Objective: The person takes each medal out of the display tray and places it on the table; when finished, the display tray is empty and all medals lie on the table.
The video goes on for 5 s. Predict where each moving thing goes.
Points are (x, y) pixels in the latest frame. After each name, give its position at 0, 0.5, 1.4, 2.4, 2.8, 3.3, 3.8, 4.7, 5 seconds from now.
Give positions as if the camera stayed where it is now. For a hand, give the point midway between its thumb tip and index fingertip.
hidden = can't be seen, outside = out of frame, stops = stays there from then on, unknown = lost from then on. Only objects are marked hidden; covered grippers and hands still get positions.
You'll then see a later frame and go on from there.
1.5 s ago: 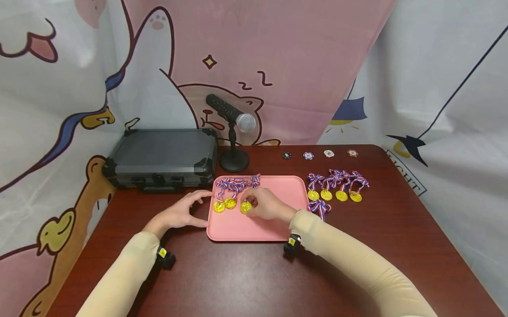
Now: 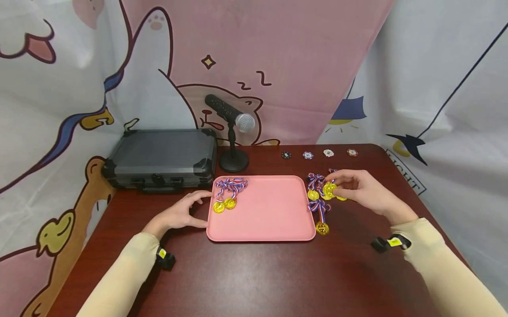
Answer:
gold medal with striped ribbon: (329, 189) (342, 205) (335, 226) stops
gold medal with striped ribbon: (229, 203) (229, 203) (229, 203) (229, 203) (229, 203) (229, 203) (230, 204) (258, 196) (276, 187)
right hand: (335, 187) (346, 201) (342, 222) (338, 203) (294, 195) (244, 203) (234, 205) (263, 193) (280, 183)

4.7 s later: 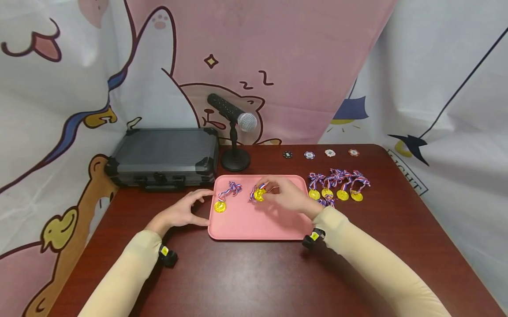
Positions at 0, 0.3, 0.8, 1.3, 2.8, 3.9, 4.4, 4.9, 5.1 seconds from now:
gold medal with striped ribbon: (260, 195) (277, 186) (316, 171) (349, 178) (352, 225) hidden (353, 227) stops
right hand: (264, 192) (281, 182) (321, 170) (355, 177) (354, 225) (284, 190) (242, 202) (224, 205) (222, 207)

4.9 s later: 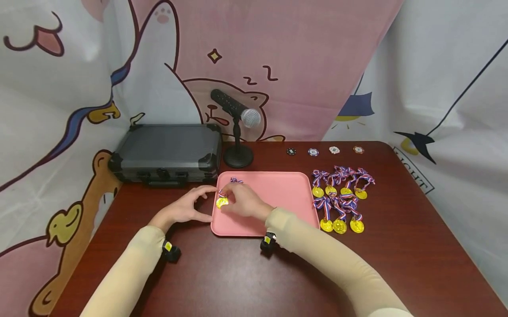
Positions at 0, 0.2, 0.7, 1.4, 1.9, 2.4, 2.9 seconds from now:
gold medal with striped ribbon: (222, 203) (222, 206) (224, 202) (266, 185) (319, 174) (373, 184) (373, 217)
right hand: (227, 202) (225, 204) (226, 201) (270, 185) (323, 174) (378, 184) (378, 217)

